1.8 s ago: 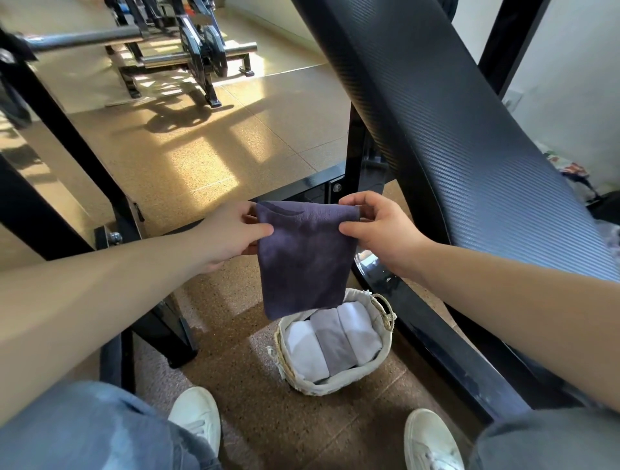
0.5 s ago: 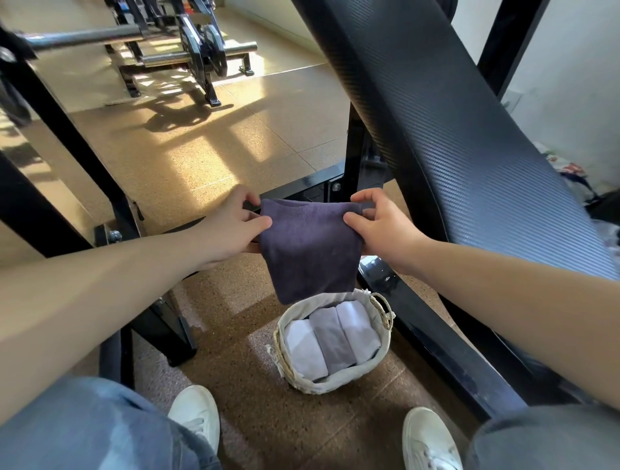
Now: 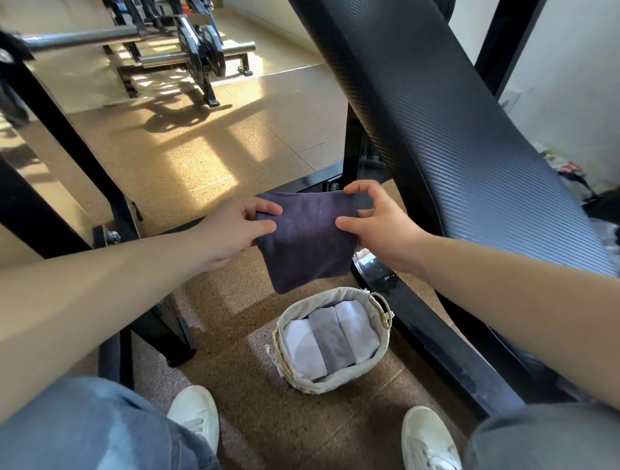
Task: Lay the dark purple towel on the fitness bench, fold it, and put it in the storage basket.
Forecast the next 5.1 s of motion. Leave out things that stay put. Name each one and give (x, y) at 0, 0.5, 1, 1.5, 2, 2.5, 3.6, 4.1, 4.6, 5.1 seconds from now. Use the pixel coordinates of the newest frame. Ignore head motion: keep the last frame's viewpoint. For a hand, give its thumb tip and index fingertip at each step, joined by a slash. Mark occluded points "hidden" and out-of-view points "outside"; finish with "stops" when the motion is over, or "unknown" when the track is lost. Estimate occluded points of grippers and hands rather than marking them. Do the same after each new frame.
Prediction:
dark purple towel: (308, 239) (306, 244) (308, 241) (307, 238) (306, 236) (305, 229) (312, 221) (308, 229) (308, 230) (312, 238)
left hand: (271, 228)/(280, 215) (277, 243)/(284, 207) (278, 241)/(287, 207) (278, 218)/(282, 206) (262, 212)/(278, 217) (271, 211)/(295, 206) (278, 231)/(261, 177) (305, 221)/(304, 204) (294, 253)/(307, 198) (308, 236)/(290, 185)
right hand: (338, 222)/(342, 191) (331, 243)/(326, 201) (338, 231)/(328, 203) (339, 222)/(332, 208) (342, 210)/(340, 174) (326, 245)/(327, 202) (345, 232)/(345, 215) (314, 255)/(306, 225) (330, 232)/(328, 198) (321, 246)/(315, 189)

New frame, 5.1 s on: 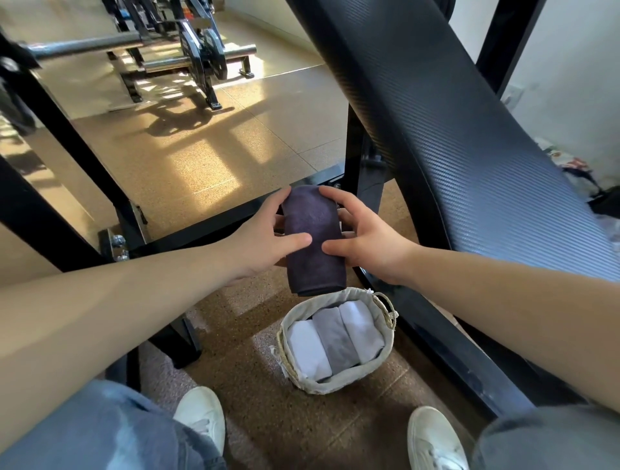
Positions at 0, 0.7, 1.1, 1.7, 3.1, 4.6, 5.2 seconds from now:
dark purple towel: (314, 239) (323, 267) (332, 303) (335, 331) (315, 342) (393, 468) (393, 468)
dark purple towel: hidden hidden outside outside outside outside (575, 383)
left hand: (310, 237)/(292, 187) (309, 232)/(304, 205) (319, 259)/(310, 252) (307, 349)/(313, 340) (314, 363)/(302, 358) (429, 325)/(453, 273) (566, 376)/(585, 337)
right hand: (323, 247)/(317, 190) (319, 252)/(314, 198) (336, 299)/(325, 250) (344, 332)/(331, 297) (324, 359)/(308, 323) (506, 344)/(470, 300) outside/(599, 382)

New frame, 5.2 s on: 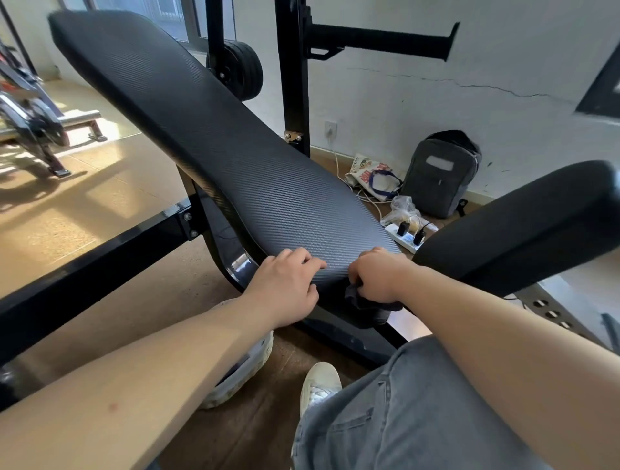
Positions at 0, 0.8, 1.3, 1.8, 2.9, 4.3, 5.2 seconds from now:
dark purple towel: (370, 298) (294, 311) (258, 321) (260, 315) (274, 222) (235, 136) (200, 134)
left hand: (317, 281)/(325, 256) (285, 241)/(293, 237) (289, 238)/(279, 240) (244, 243)/(230, 246) (107, 41)/(107, 41) (98, 44)/(98, 44) (79, 67)/(73, 66)
right hand: (360, 287)/(352, 283) (324, 272)/(312, 262) (287, 253)/(291, 250) (317, 224)/(321, 221) (402, 8)/(392, 10) (257, 22)/(249, 27) (195, 56)/(198, 52)

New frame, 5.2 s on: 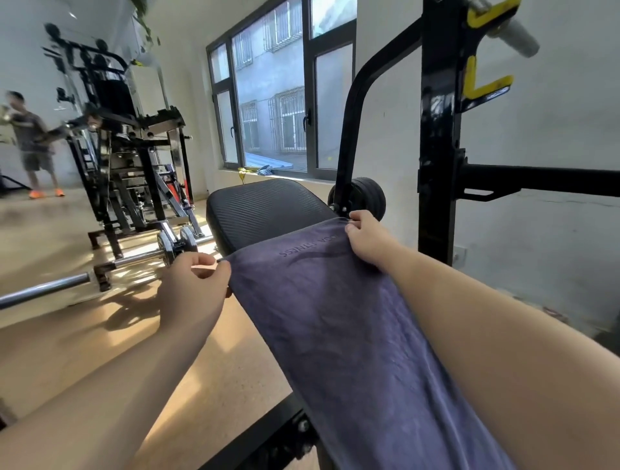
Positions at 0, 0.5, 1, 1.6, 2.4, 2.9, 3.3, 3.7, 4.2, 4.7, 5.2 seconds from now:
dark purple towel: (358, 354) (385, 373) (420, 417) (429, 425) (444, 448) (433, 422) (422, 411) (451, 416) (380, 338) (354, 323) (342, 326)
left hand: (222, 260)/(217, 260) (249, 282)/(260, 270) (357, 348)/(369, 333) outside outside outside (407, 438)/(416, 430) (363, 371)/(376, 372) (260, 288)/(271, 290) (236, 252)/(241, 248) (225, 255)/(230, 253)
right hand: (349, 225)/(349, 216) (365, 246)/(375, 238) (467, 334)/(466, 310) outside outside outside outside outside (491, 216)/(485, 204) (403, 206)/(397, 208) (355, 221)/(352, 225)

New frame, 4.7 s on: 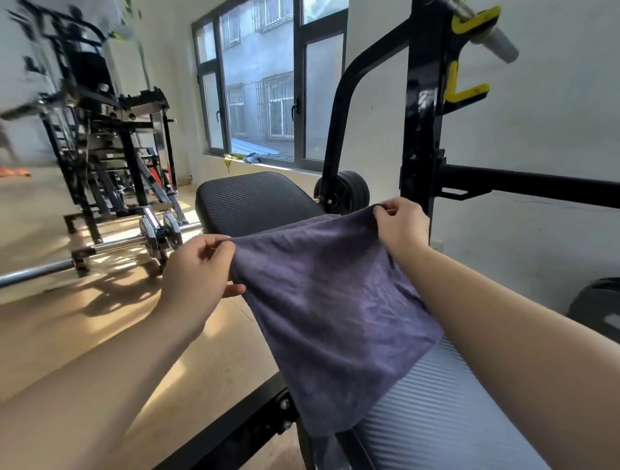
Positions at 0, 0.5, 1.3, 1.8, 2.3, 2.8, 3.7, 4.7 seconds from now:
dark purple towel: (334, 310) (323, 312) (334, 304) (369, 308) (390, 403) outside outside outside
left hand: (226, 244)/(231, 240) (215, 245)/(219, 244) (226, 260)/(225, 249) (222, 280)/(225, 263) (123, 282)/(135, 260) outside/(3, 413) outside outside
right hand: (382, 204)/(377, 206) (339, 215)/(335, 219) (371, 182)/(370, 185) (448, 137)/(445, 143) (563, 135)/(544, 135) (539, 324)/(526, 318) (291, 435)/(288, 441) outside

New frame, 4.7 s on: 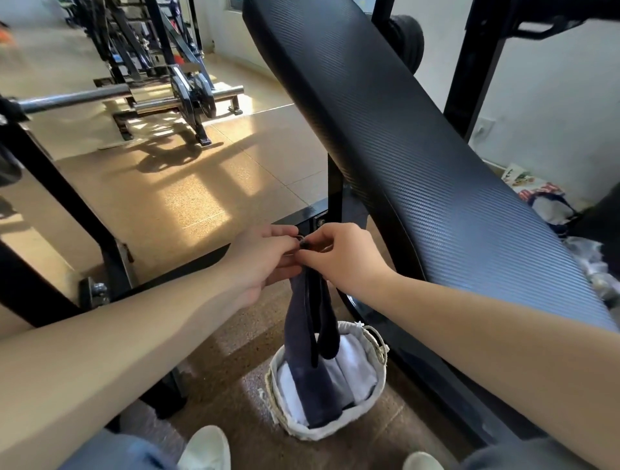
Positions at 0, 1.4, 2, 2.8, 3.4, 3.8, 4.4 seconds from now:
dark purple towel: (310, 310) (298, 289) (300, 296) (298, 286) (296, 298) (296, 283) (297, 285)
left hand: (296, 243)/(298, 232) (254, 247)/(262, 258) (266, 268)/(272, 258) (250, 249)/(257, 248) (263, 275)/(280, 250) (258, 268)/(275, 258) (256, 251)/(265, 249)
right hand: (297, 251)/(303, 245) (334, 249)/(332, 247) (330, 264)/(325, 263) (338, 250)/(330, 250) (333, 272)/(319, 241) (333, 266)/(322, 260) (327, 250)/(328, 246)

